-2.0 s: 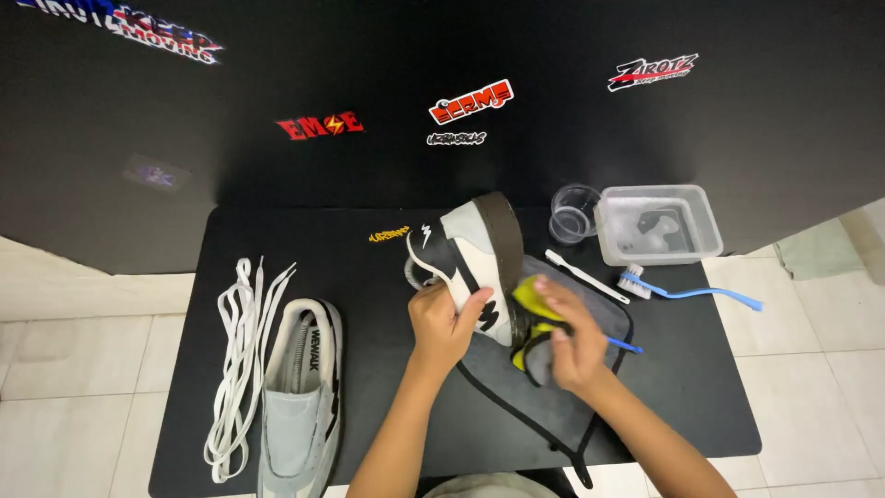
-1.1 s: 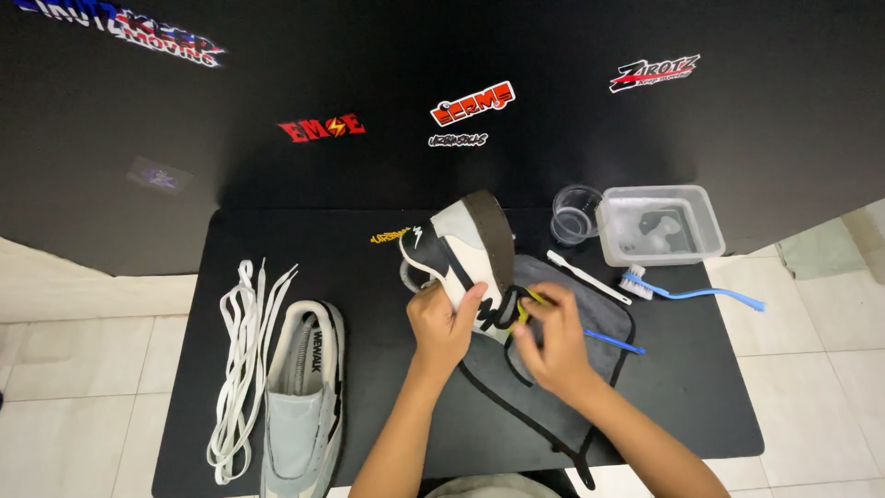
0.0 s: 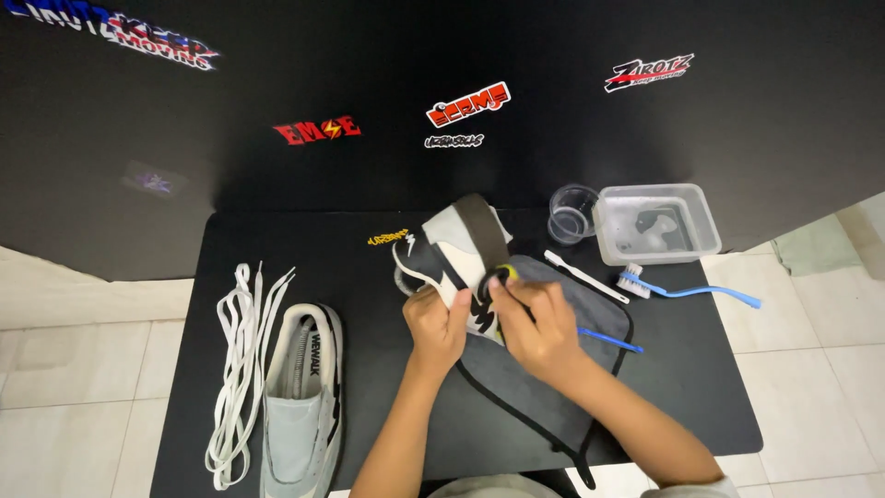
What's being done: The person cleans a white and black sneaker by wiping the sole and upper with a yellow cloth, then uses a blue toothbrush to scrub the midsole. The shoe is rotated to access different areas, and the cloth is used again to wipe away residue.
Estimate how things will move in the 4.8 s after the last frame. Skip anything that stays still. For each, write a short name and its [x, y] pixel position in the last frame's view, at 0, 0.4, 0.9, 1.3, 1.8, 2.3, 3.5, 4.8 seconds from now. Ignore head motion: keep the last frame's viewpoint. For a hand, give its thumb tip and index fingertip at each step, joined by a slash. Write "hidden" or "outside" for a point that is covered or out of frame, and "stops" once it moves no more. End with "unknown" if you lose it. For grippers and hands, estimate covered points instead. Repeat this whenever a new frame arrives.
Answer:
yellow and grey cloth with black trim: [505, 288] [525, 331] [496, 280] [511, 318] [517, 317] [518, 331] [542, 350] [514, 336]
left hand: [465, 285]/[455, 320] [467, 286]/[454, 322] [461, 286]/[449, 323] [459, 276]/[441, 318] [468, 270]/[457, 316] [461, 272]/[458, 304] [453, 267]/[452, 298] [454, 265]/[449, 296]
right hand: [502, 292]/[490, 287] [519, 327]/[515, 318] [493, 291]/[491, 278] [510, 330]/[504, 326] [512, 310]/[513, 303] [517, 341]/[518, 336] [539, 345]/[540, 343] [518, 332]/[524, 325]

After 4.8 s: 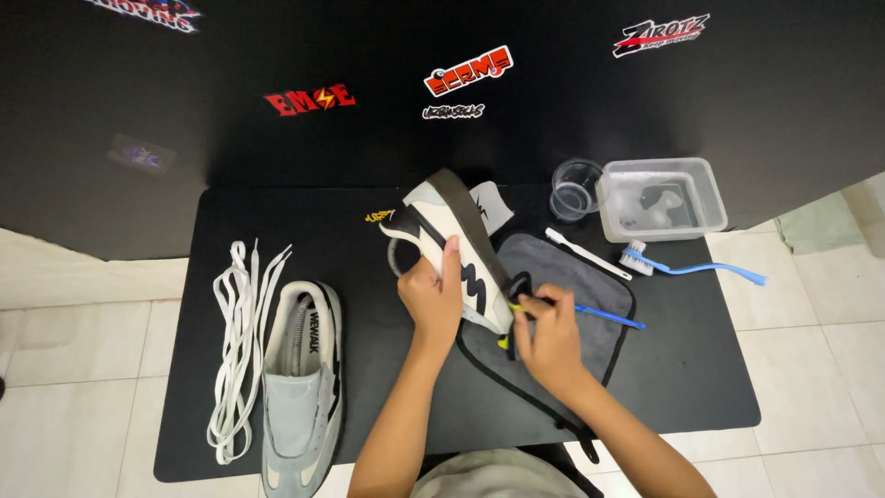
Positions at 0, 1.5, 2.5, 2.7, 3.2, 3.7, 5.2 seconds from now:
white and black sneaker with dark brown sole: [456, 252] [482, 263] [487, 284] [485, 277] stops
yellow and grey cloth with black trim: [516, 315] [580, 343] [552, 279] [538, 277] [594, 285] [622, 291] [604, 291]
left hand: [456, 243]/[450, 275] [413, 222]/[439, 244] [432, 267]/[444, 298] [434, 258]/[442, 279] [425, 253]/[431, 262] stops
right hand: [521, 311]/[526, 304] [632, 320]/[601, 313] [585, 300]/[582, 263] [524, 318]/[533, 275] [592, 297]/[629, 244] [716, 268]/[626, 251] [635, 271]/[621, 263]

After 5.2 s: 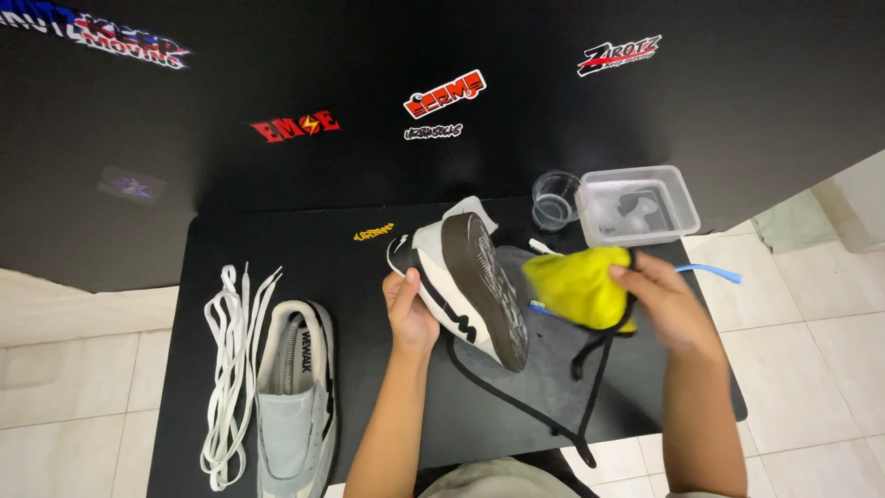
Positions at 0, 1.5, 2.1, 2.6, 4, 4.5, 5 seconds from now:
white and black sneaker with dark brown sole: [466, 286] [453, 281] [454, 299] [459, 304] [457, 305] stops
yellow and grey cloth with black trim: [584, 290] [478, 281] [466, 278] [489, 272] [501, 284] [469, 321] [507, 328]
left hand: [414, 270]/[421, 269] [398, 244]/[425, 264] [398, 250]/[419, 271] [395, 258]/[417, 271] [404, 266]/[418, 271] [404, 267]/[410, 290] [385, 260]/[406, 280]
right hand: [611, 270]/[597, 263] [464, 308]/[473, 276] [479, 321]/[450, 271] [500, 249]/[490, 223] [503, 258]/[496, 252] [472, 348]/[449, 314] [502, 335]/[504, 328]

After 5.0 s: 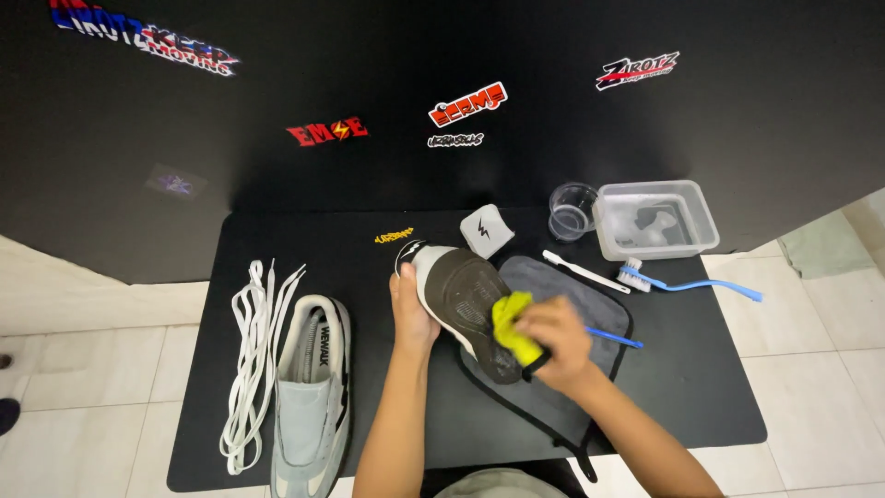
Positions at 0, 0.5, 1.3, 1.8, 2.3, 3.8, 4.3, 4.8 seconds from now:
white and black sneaker with dark brown sole: [465, 304] [483, 300] [533, 305] [516, 289] [513, 293] [494, 280] [491, 280] [498, 277]
yellow and grey cloth with black trim: [517, 329] [531, 312] [578, 301] [518, 307] [510, 321] [504, 319] [539, 327] [540, 329]
left hand: [402, 259]/[421, 280] [428, 256]/[446, 281] [517, 236]/[525, 263] [489, 219]/[497, 237] [488, 214]/[497, 236] [454, 207]/[473, 240] [448, 204]/[470, 237] [490, 229]/[483, 201]
right hand: [512, 336]/[515, 329] [531, 298]/[541, 289] [579, 291]/[588, 284] [524, 343]/[511, 299] [517, 356]/[505, 315] [514, 321]/[507, 306] [551, 330]/[543, 316] [544, 335]/[541, 322]

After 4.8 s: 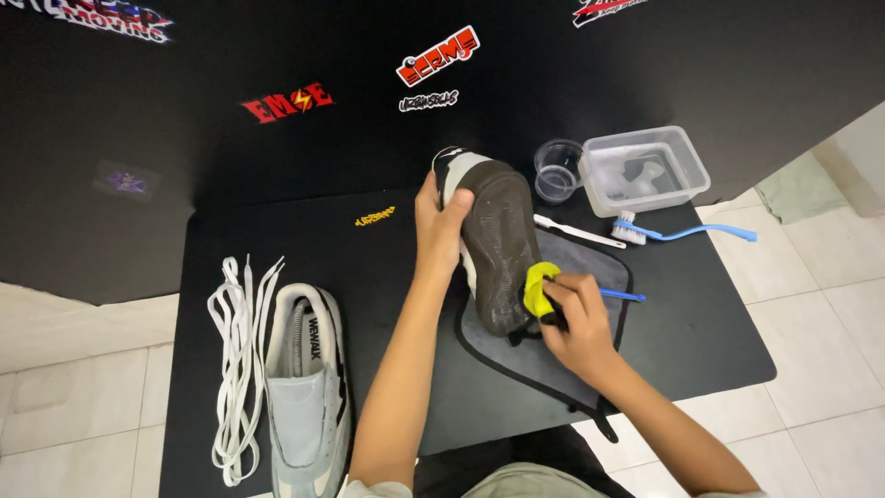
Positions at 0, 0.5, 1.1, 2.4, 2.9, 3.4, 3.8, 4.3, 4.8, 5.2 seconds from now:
yellow and grey cloth with black trim: [542, 292] [542, 290] [538, 307] [523, 313] [527, 314] [509, 313] [519, 339] [514, 329] [541, 298] [545, 318]
left hand: [478, 188]/[467, 162] [504, 224]/[471, 170] [501, 212]/[465, 173] [491, 211]/[455, 176] [504, 205]/[468, 186] [506, 206]/[468, 181] [502, 205]/[465, 177] [499, 207]/[464, 180] [491, 203]/[462, 175] [487, 203]/[463, 179]
right hand: [547, 297]/[543, 284] [555, 301]/[534, 287] [519, 332]/[513, 322] [521, 334]/[511, 333] [520, 330]/[508, 329] [501, 332]/[487, 327] [506, 358]/[504, 364] [497, 354]/[488, 359] [533, 322]/[526, 312] [547, 313]/[542, 312]

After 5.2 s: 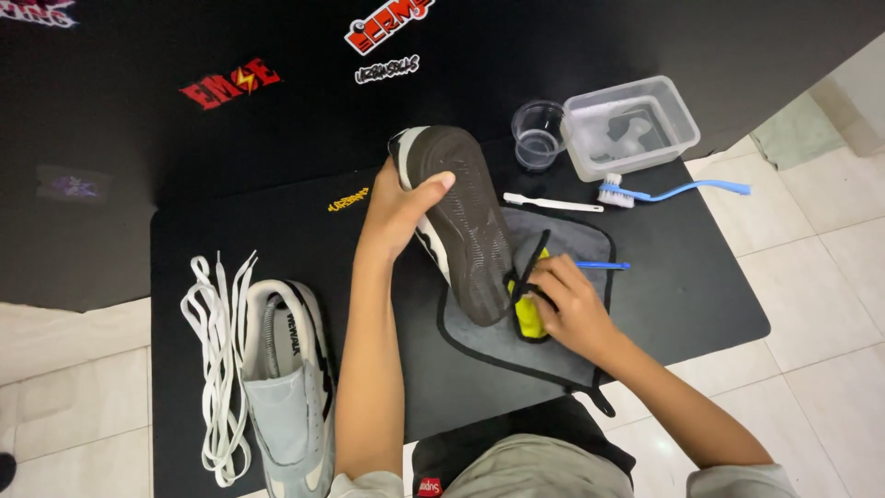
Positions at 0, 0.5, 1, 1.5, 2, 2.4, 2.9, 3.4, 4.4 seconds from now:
yellow and grey cloth with black trim: [531, 293] [504, 303] [497, 310] [495, 305] [602, 301] [569, 314] [580, 311] [656, 297] [696, 297]
left hand: [458, 179]/[432, 153] [473, 190]/[441, 157] [484, 199]/[447, 158] [480, 202]/[442, 162] [478, 199]/[442, 159] [476, 198]/[442, 159] [476, 198]/[437, 155] [465, 191]/[446, 157] [462, 188]/[445, 155]
right hand: [533, 288]/[527, 288] [497, 313]/[480, 316] [491, 356]/[471, 327] [487, 322]/[475, 327] [605, 323]/[589, 262] [588, 341]/[600, 296] [645, 289]/[634, 286] [663, 279]/[665, 266] [751, 254]/[778, 255]

